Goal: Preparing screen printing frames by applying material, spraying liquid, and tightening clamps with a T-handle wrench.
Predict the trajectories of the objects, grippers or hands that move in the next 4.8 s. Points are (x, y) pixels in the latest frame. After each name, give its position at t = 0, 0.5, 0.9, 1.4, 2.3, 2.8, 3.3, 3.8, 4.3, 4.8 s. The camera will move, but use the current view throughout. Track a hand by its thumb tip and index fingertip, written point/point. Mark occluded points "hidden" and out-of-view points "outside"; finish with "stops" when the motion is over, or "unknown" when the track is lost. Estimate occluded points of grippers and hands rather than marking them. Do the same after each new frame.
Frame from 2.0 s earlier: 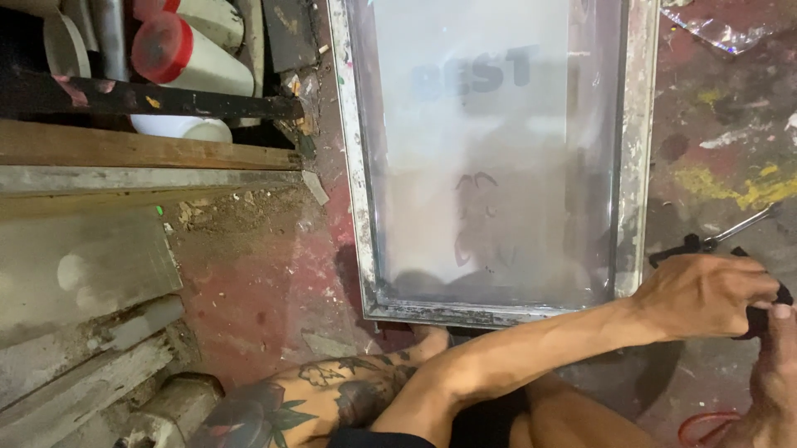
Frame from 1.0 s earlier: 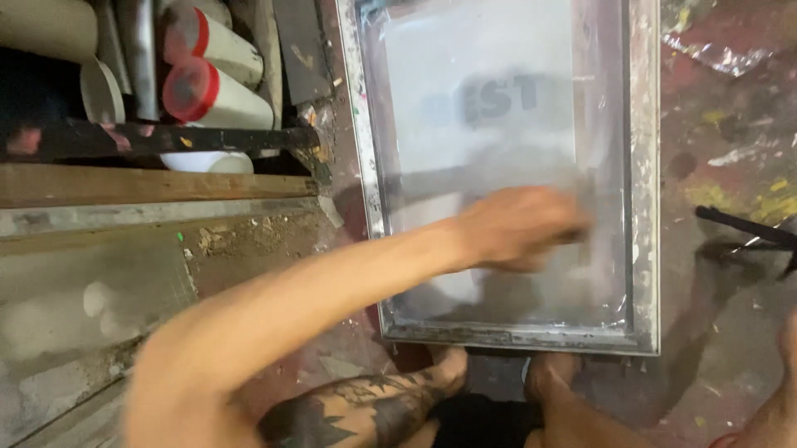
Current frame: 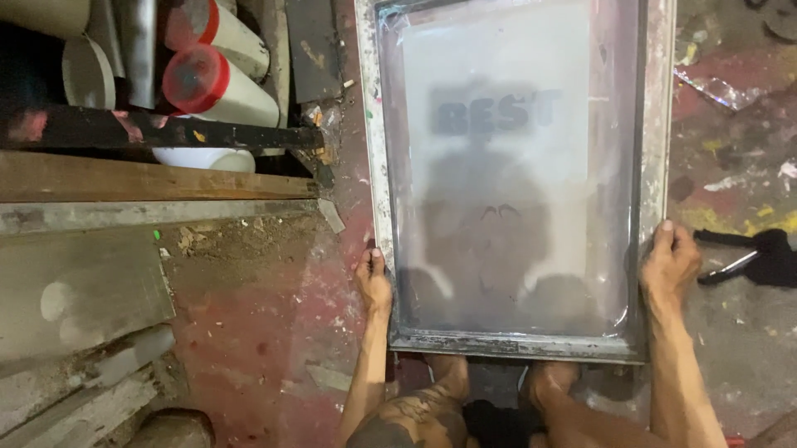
metal screen frame with BEST stencil: (513, 162) (521, 149) (541, 126) (548, 143) (463, 161) (513, 172) (529, 184) (527, 173) (525, 163) (525, 161)
T-handle socket wrench: hidden hidden hidden hidden (662, 192) (745, 142) outside outside outside outside
left hand: (375, 251)/(384, 259) outside outside outside outside outside outside outside outside outside
right hand: (669, 225)/(658, 245) (664, 230)/(658, 235) (667, 251)/(663, 254) (704, 73)/(710, 66) (685, 276)/(691, 262) (640, 205)/(647, 194) outside outside outside outside

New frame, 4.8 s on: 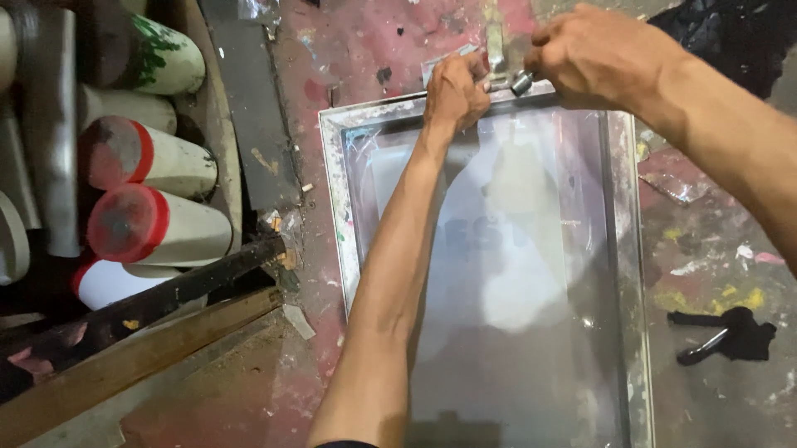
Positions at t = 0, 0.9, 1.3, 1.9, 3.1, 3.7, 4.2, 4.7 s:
T-handle socket wrench: (524, 80) (563, 45) (542, 56) (553, 57) (541, 27) (531, 38) (539, 48) (506, 54)
right hand: (553, 49)/(562, 74) (534, 45)/(539, 41) (529, 62)/(517, 68) (523, 61)/(527, 63) (529, 31)/(534, 26) (577, 26)/(525, 32) (578, 23)/(580, 50) (555, 26)/(534, 38)

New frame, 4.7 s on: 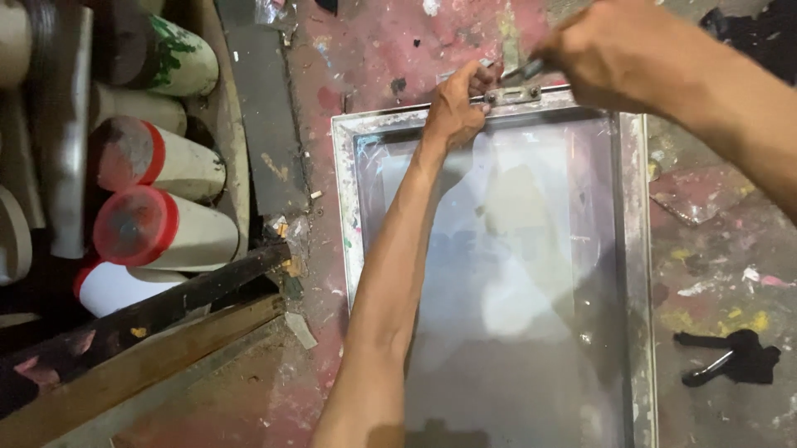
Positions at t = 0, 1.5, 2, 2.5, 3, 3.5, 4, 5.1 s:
metal screen frame with BEST stencil: (498, 276) (517, 276) (515, 279) (512, 281) (506, 282) (506, 282) (505, 283) (497, 285)
T-handle socket wrench: (526, 71) (528, 64) (517, 66) (516, 59) (496, 51) (502, 83) (493, 88) (693, 279)
left hand: (486, 107)/(492, 85) (503, 94)/(510, 81) (501, 91)/(511, 84) (508, 93)/(507, 80) (510, 91)/(509, 80) (508, 89)/(511, 92) (497, 98)/(512, 69) (480, 101)/(492, 91)
right hand: (576, 45)/(553, 56) (533, 46)/(554, 47) (546, 69)/(515, 63) (519, 52)/(516, 21) (488, 62)/(521, 77) (513, 57)/(541, 70) (516, 70)/(529, 73) (681, 283)/(676, 299)

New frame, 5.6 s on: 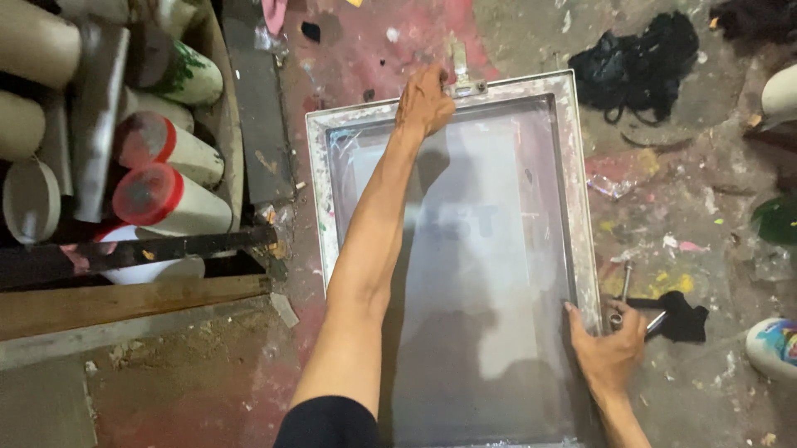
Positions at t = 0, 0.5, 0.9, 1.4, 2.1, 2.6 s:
metal screen frame with BEST stencil: (458, 261) (465, 246) (518, 189) hidden hidden hidden
T-handle socket wrench: (621, 299) (633, 311) (687, 316) outside hidden hidden
left hand: (439, 101)/(442, 91) (457, 81)/(448, 43) unknown
right hand: (571, 309)/(604, 310) (592, 321)/(620, 322) (641, 304)/(660, 317) outside unknown

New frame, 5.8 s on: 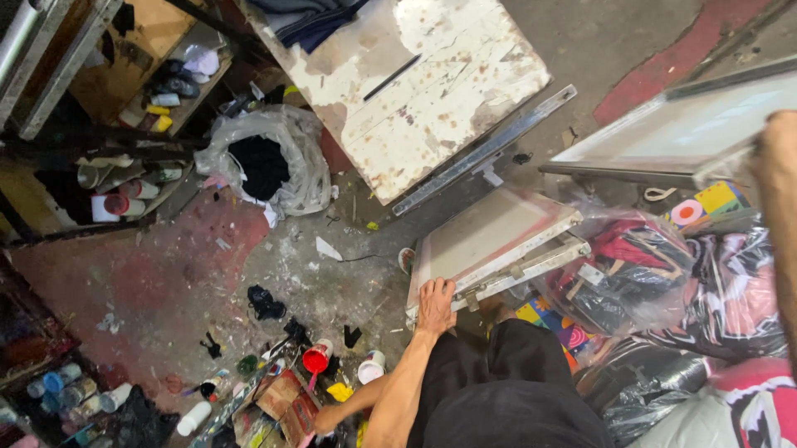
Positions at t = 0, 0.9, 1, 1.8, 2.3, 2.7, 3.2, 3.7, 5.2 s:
metal screen frame with BEST stencil: (691, 131) (520, 189) (512, 186) (495, 176) (495, 176) (495, 176) (495, 176) (495, 176) hidden
white screen frame with pink-edged mesh: (488, 243) (488, 256) (485, 254) (483, 256) (487, 254) (457, 251) (404, 286) (224, 359) (3, 446)
metal screen frame with grey mesh: (517, 274) (517, 274) (517, 274) (517, 274) (496, 285) (495, 288) (483, 282) (455, 315) outside
left hand: (451, 312)/(451, 288) (440, 315)/(440, 287) (440, 317)/(438, 287) (435, 305)/(439, 285) (430, 304)/(433, 295) (413, 284)/(410, 273) (361, 322)/(363, 320) (177, 368)/(177, 365) outside
right hand: (768, 112)/(760, 114) (475, 211)/(508, 218) (467, 211)/(501, 216) (512, 283)/(537, 299) (488, 282)/(503, 294) (496, 281)/(514, 294) (483, 278)/(508, 287) (480, 292)/(486, 304) (16, 288)/(34, 276)

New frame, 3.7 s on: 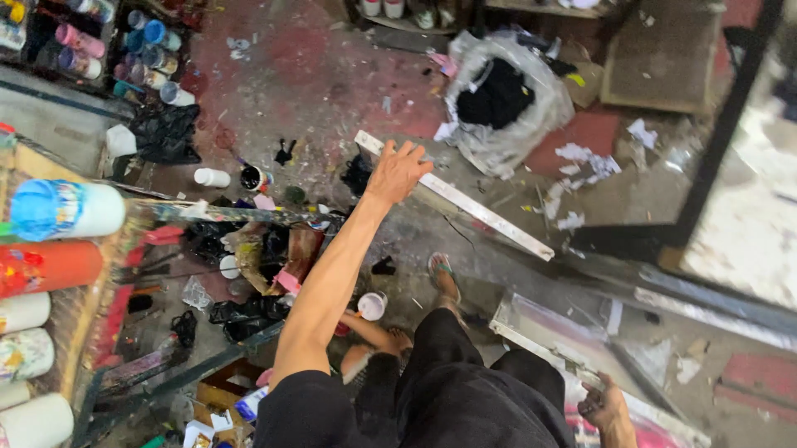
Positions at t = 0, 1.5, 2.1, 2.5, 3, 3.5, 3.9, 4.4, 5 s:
T-handle socket wrench: (592, 397) hidden hidden hidden (75, 20) (114, 71) (124, 84) (186, 120) (287, 151)
white screen frame with pink-edged mesh: (451, 205) (178, 47) (119, 34) (107, 35) outside outside outside (242, 66) (309, 103)
metal screen frame with grey mesh: (585, 367) outside outside outside stops
left hand: (412, 169)/(421, 168) (176, 79)/(160, 83) (117, 56)/(108, 64) (105, 49)/(100, 57) outside outside outside outside (313, 41)/(307, 42)
right hand: (598, 370)/(589, 381) outside outside outside (100, 15)/(91, 30) (130, 59)/(125, 71) (142, 83)/(141, 98) (204, 112)/(183, 111) (297, 150)/(282, 147)

